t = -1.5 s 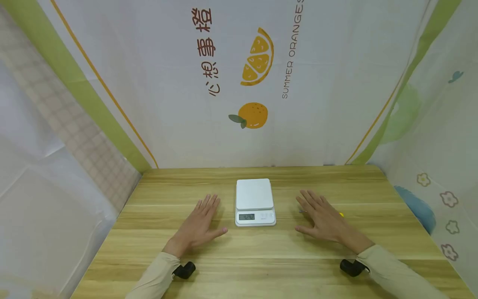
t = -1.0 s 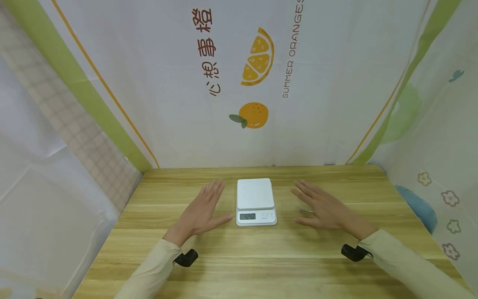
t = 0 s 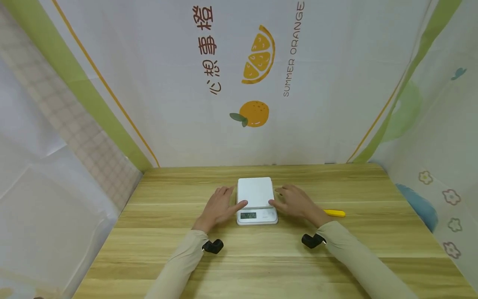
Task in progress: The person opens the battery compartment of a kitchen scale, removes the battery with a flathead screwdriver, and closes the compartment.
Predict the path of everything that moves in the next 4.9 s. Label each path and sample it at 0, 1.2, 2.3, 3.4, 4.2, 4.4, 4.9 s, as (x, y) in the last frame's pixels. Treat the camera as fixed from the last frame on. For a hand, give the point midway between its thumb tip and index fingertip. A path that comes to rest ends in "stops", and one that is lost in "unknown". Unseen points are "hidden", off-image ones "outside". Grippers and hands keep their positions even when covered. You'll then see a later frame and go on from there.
white digital kitchen scale: (256, 200) (256, 200) (256, 199) (255, 195) (257, 190) (258, 192) (257, 198)

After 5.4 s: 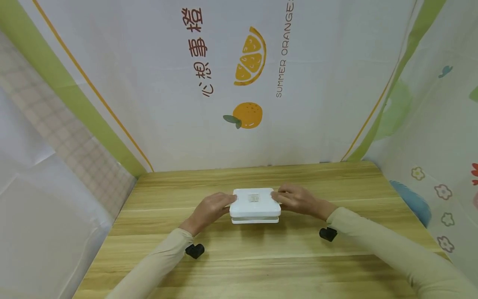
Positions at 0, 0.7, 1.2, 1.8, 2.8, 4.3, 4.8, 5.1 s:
white digital kitchen scale: (255, 204) (255, 210) (256, 214) stops
left hand: (231, 205) (231, 208) (231, 210) (231, 214) (223, 199) (235, 193) (234, 195) (230, 196)
right hand: (270, 201) (271, 203) (270, 207) (270, 211) (276, 207) (271, 237) (272, 237) (276, 229)

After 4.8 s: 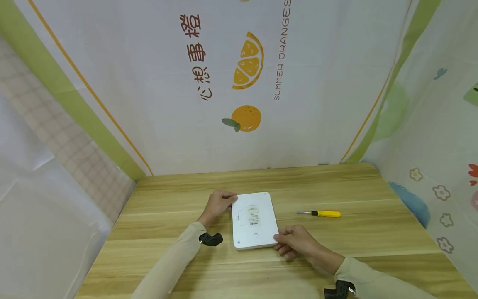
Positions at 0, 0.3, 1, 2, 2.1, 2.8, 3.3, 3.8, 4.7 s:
white battery compartment cover: (243, 218) (243, 218) (249, 218) (256, 218) stops
left hand: (234, 197) (229, 199) (224, 214) (230, 228) (230, 228) (229, 222) stops
right hand: (271, 239) (275, 231) (277, 201) (273, 193) (272, 193) (255, 203) (251, 218) stops

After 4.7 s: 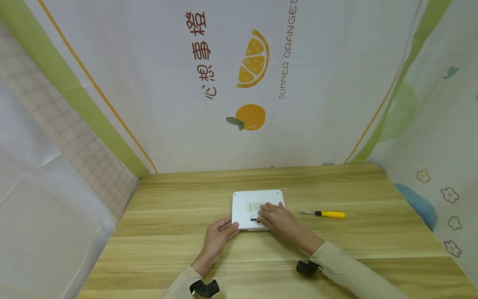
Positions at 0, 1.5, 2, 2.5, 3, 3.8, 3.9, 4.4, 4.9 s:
white battery compartment cover: (258, 216) (306, 189) (306, 195) stops
yellow-handled flathead screwdriver: (325, 213) (325, 213) (325, 213) (325, 213) (325, 213) (326, 214) (326, 214) (324, 202) (307, 191)
right hand: (254, 217) (306, 187) (310, 191) (314, 189) (326, 196) (325, 216) (326, 216) (327, 203) (311, 186)

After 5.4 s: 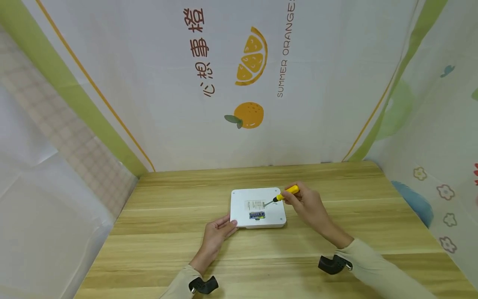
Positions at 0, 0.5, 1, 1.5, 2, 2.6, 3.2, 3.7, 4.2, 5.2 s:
yellow-handled flathead screwdriver: (282, 196) (278, 202) (274, 205) (277, 206) (287, 207) (288, 209) (289, 206) (288, 202) (284, 206) (277, 205)
right hand: (280, 193) (275, 199) (269, 203) (275, 204) (288, 201) (290, 206) (292, 203) (291, 197) (285, 201) (274, 202)

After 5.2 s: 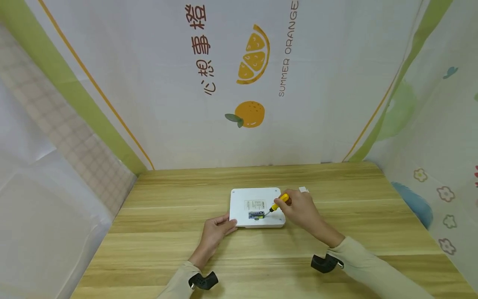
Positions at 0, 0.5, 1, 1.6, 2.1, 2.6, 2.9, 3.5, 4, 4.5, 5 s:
yellow-handled flathead screwdriver: (277, 205) (279, 207) (285, 208) (287, 212) (288, 213) (287, 213) (287, 213) (304, 197) (329, 200) (328, 204) (327, 207)
right hand: (275, 202) (277, 204) (283, 205) (289, 209) (289, 211) (289, 212) (289, 211) (306, 196) (331, 198) (330, 202) (331, 209)

